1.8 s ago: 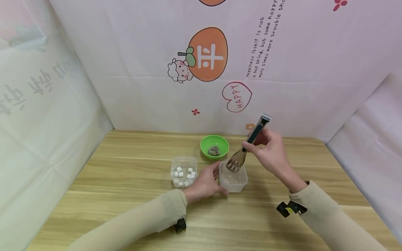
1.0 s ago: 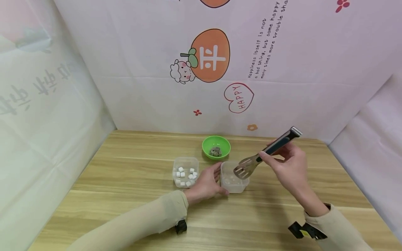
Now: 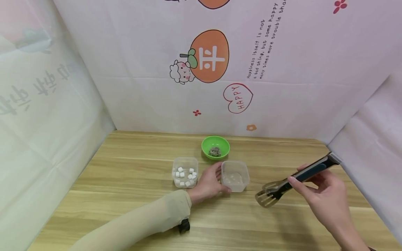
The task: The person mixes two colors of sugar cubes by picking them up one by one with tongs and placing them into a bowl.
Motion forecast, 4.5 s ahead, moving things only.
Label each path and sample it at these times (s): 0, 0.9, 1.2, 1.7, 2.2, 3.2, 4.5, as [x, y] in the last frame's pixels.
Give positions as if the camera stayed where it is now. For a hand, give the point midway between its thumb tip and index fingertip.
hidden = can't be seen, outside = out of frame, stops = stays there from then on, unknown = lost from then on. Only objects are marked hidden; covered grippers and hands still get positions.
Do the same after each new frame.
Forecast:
metal tongs with dark grip: [297, 179] [293, 191] [288, 194] [283, 198] [281, 198] [281, 198] [274, 193]
empty clear plastic container: [235, 176] [241, 177] [244, 177] [247, 177] [249, 176] stops
left hand: [232, 176] [238, 177] [240, 177] [244, 177] [245, 176] [247, 171] [181, 158]
right hand: [297, 174] [293, 186] [288, 188] [284, 192] [282, 194] [281, 193] [274, 187]

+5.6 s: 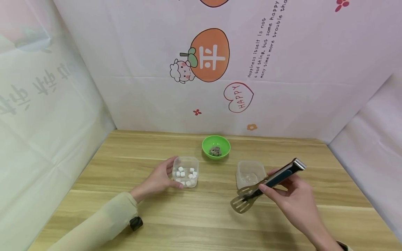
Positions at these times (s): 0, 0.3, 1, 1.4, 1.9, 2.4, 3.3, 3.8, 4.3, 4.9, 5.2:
metal tongs with dark grip: [268, 185] [261, 177] [237, 150] [218, 145] [204, 146] [199, 150] [200, 149] [220, 132] [237, 124] [239, 123] [235, 124]
white sugar cube: [192, 169] [192, 169] [192, 169] [193, 169] [194, 168] [195, 167] [193, 167] [199, 153] [219, 145] [222, 151] [222, 151]
right hand: [267, 180] [260, 173] [237, 148] [218, 144] [204, 146] [200, 150] [201, 147] [222, 129] [240, 121] [241, 121] [237, 122]

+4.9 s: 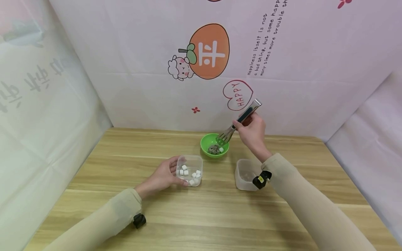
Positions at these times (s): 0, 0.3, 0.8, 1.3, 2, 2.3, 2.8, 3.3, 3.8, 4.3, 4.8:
metal tongs with dark grip: [238, 122] [234, 123] [207, 138] [196, 151] [192, 150] [195, 148] [197, 148] [204, 142] [228, 128] [233, 128] [233, 127]
white sugar cube: [186, 172] [186, 172] [186, 172] [186, 172] [187, 171] [188, 169] [191, 168] [191, 164] [208, 148] [215, 149] [217, 153]
right hand: [241, 120] [236, 120] [207, 139] [197, 151] [193, 150] [195, 148] [197, 148] [204, 141] [228, 126] [236, 125] [236, 125]

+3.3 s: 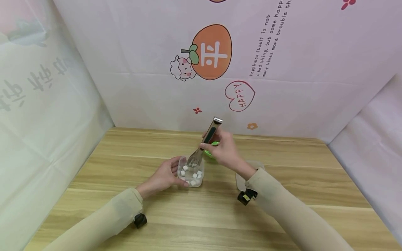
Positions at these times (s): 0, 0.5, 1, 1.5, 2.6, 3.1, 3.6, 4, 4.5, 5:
metal tongs with dark grip: [205, 142] [229, 128] [234, 129] [234, 128] [204, 145] [200, 151] [199, 151] [201, 149] [207, 142] [228, 128]
white sugar cube: [193, 164] [210, 149] [217, 150] [219, 154] stops
white sugar cube: [195, 176] [195, 176] [195, 176] [195, 176] [195, 176] [195, 176] [192, 172] [192, 168] [193, 163] [207, 149]
right hand: [205, 141] [230, 127] [238, 126] [238, 126] [204, 145] [200, 151] [199, 151] [201, 147] [208, 141] [230, 125]

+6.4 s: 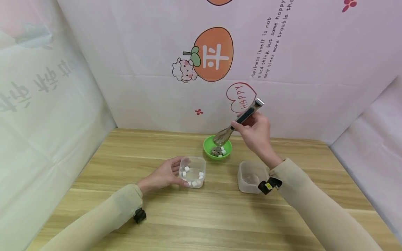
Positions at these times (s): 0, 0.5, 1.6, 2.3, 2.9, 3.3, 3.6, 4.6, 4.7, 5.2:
metal tongs with dark grip: [239, 122] [212, 140] [199, 153] [201, 150] [205, 147] [215, 137] [230, 127] [235, 123] [232, 125] [208, 145]
white sugar cube: [201, 174] [201, 174] [200, 173] [197, 171] [197, 168] [198, 159] [210, 149] [220, 154] stops
right hand: [238, 120] [212, 140] [199, 154] [201, 150] [206, 147] [216, 135] [231, 124] [236, 121] [233, 122] [209, 144]

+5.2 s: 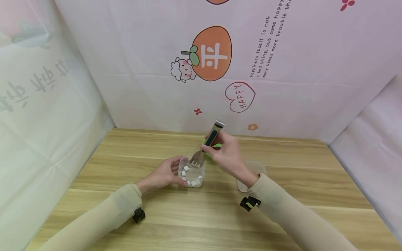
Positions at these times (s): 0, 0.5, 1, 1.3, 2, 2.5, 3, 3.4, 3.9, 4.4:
metal tongs with dark grip: [207, 144] [198, 150] [194, 151] [195, 151] [197, 151] [208, 141] [229, 127] [229, 127] [231, 126] [221, 132]
white sugar cube: [186, 168] [186, 168] [189, 169] [191, 169] [191, 170] [195, 162] [211, 149] [213, 148] [212, 148] hidden
right hand: [208, 144] [198, 150] [193, 152] [195, 152] [197, 152] [208, 140] [230, 124] [231, 124] [233, 125] [222, 131]

